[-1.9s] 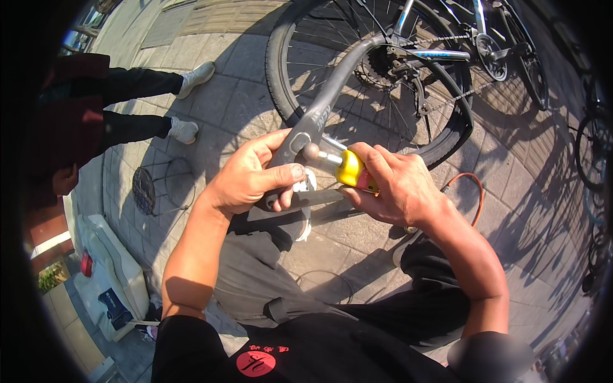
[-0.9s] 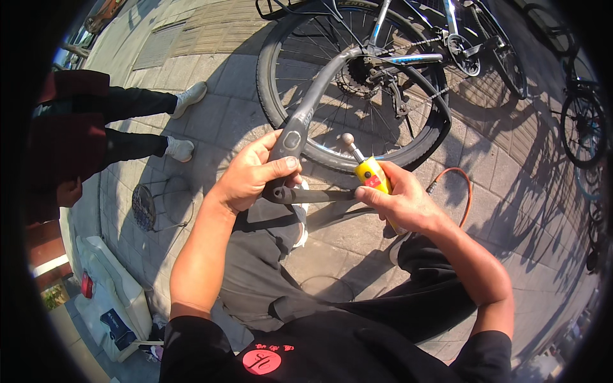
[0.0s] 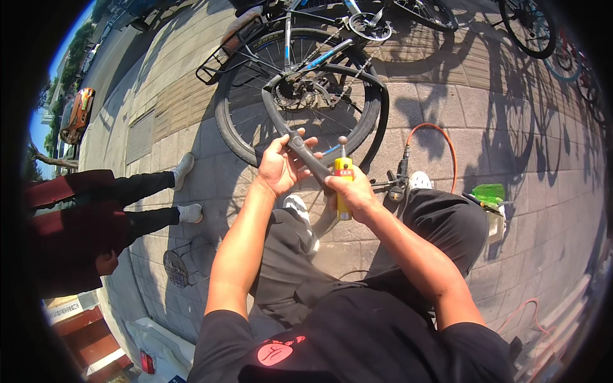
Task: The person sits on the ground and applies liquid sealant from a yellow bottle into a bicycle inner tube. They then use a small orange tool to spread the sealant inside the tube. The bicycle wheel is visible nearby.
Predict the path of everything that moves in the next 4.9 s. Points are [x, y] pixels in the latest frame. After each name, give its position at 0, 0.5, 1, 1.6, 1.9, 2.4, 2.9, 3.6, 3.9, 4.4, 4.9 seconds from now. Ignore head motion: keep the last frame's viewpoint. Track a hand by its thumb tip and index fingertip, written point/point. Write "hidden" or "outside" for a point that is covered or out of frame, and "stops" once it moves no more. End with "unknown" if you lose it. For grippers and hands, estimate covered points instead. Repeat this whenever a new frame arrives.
yellow rotary grinder with ball tip: [344, 180] [403, 144] [384, 152] [397, 151] [389, 147] [360, 174] [317, 223] [382, 139] [355, 141] [341, 151] [338, 154]
black bicycle inner tube: [299, 146] [352, 127] [334, 138] [345, 140] [332, 136] [317, 141] [301, 168] [334, 131] [327, 116] [332, 125] [331, 130]
left hand: [285, 136]/[305, 131] [326, 91]/[326, 101] [275, 116]/[275, 109] [293, 301]/[293, 301] [280, 302]/[281, 303] [238, 224]/[238, 225] [291, 140]/[318, 135] [315, 139]/[331, 135] [315, 126]/[329, 117] [317, 137]/[333, 126] [316, 142]/[337, 129]
right hand: [326, 178]/[333, 173] [397, 158]/[403, 134] [381, 165]/[385, 144] [379, 165]/[389, 155] [377, 162]/[381, 140] [356, 185]/[359, 158] [331, 224]/[315, 208] [376, 148]/[389, 127] [355, 126]/[353, 140] [334, 145]/[337, 152] [329, 151]/[333, 157]

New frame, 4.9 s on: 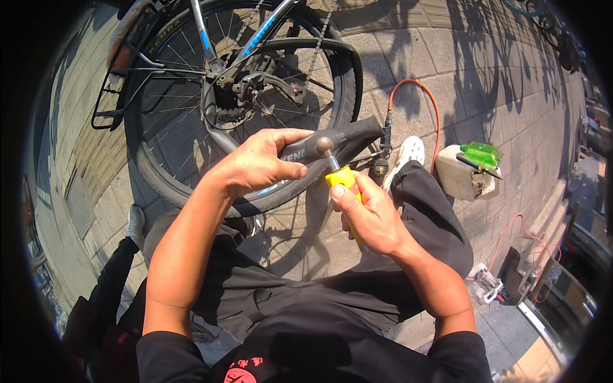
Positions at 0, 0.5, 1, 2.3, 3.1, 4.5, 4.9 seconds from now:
left hand: [304, 175]/[321, 140] [308, 180]/[320, 141] [310, 180]/[320, 141] [304, 177]/[319, 142] [305, 171]/[317, 135] [304, 169]/[311, 130] [308, 168]/[314, 129]

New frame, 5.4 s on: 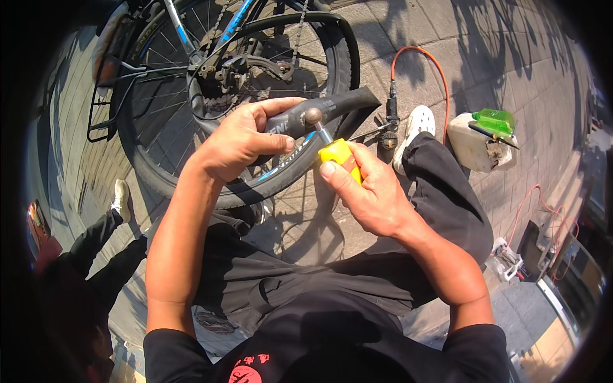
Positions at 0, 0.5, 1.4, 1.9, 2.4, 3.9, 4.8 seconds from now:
yellow rotary grinder with ball tip: [338, 159] [342, 167] [331, 169] [325, 162] [325, 161] [331, 172] [329, 172]
right hand: [325, 168]/[333, 154] [329, 177]/[334, 166] [318, 182]/[324, 163] [310, 173]/[316, 158] [310, 172]/[316, 156] [316, 183]/[323, 168] [317, 184]/[322, 167]

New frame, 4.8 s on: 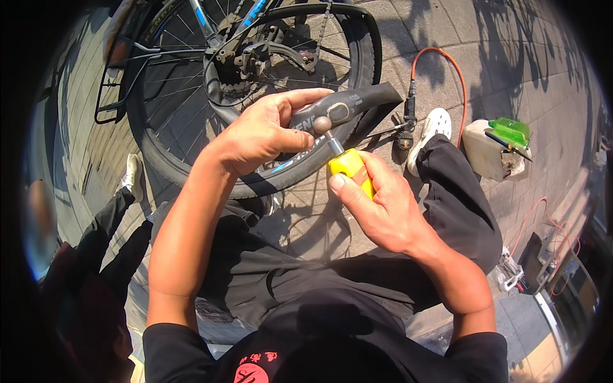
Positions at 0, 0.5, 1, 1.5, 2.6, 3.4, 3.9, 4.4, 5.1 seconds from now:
yellow rotary grinder with ball tip: [350, 169] [350, 160] [353, 164] [349, 156] [356, 156] [353, 158] [360, 172] [361, 152] [354, 171]
right hand: [337, 181]/[342, 163] [335, 172]/[342, 158] [340, 175]/[346, 160] [335, 166]/[341, 153] [342, 166]/[348, 153] [340, 170]/[347, 159] [345, 183]/[353, 174] [347, 161]/[354, 152] [344, 183]/[349, 170]

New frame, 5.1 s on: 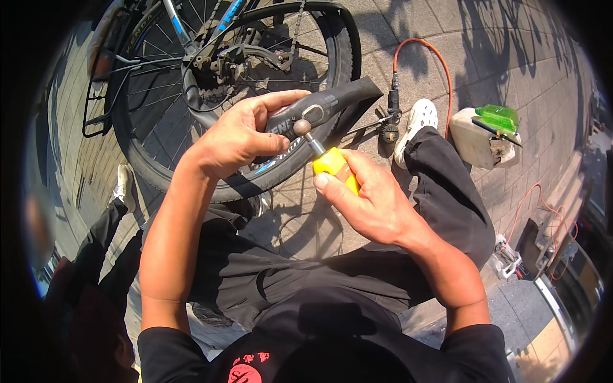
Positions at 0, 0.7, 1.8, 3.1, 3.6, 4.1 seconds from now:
yellow rotary grinder with ball tip: [333, 168] [328, 159] [340, 167] [347, 167] [337, 168] [333, 169]

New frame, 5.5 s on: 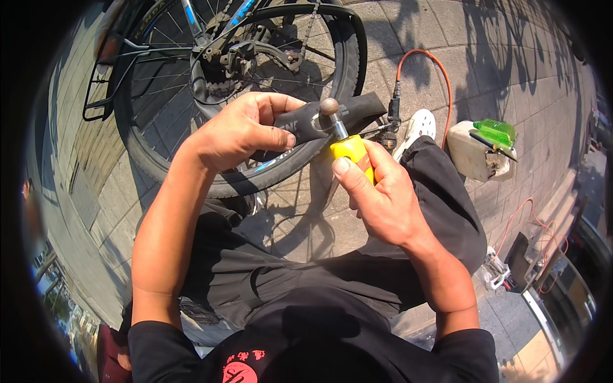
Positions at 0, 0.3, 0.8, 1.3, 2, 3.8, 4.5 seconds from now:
yellow rotary grinder with ball tip: [351, 155] [349, 160] [338, 171] [343, 174] [347, 178] [340, 165] [348, 160]
right hand: [336, 163]/[339, 154] [335, 170]/[339, 159] [324, 183]/[331, 169] [331, 188]/[337, 172] [336, 193]/[341, 175] [329, 177]/[336, 162] [331, 173]/[338, 155]

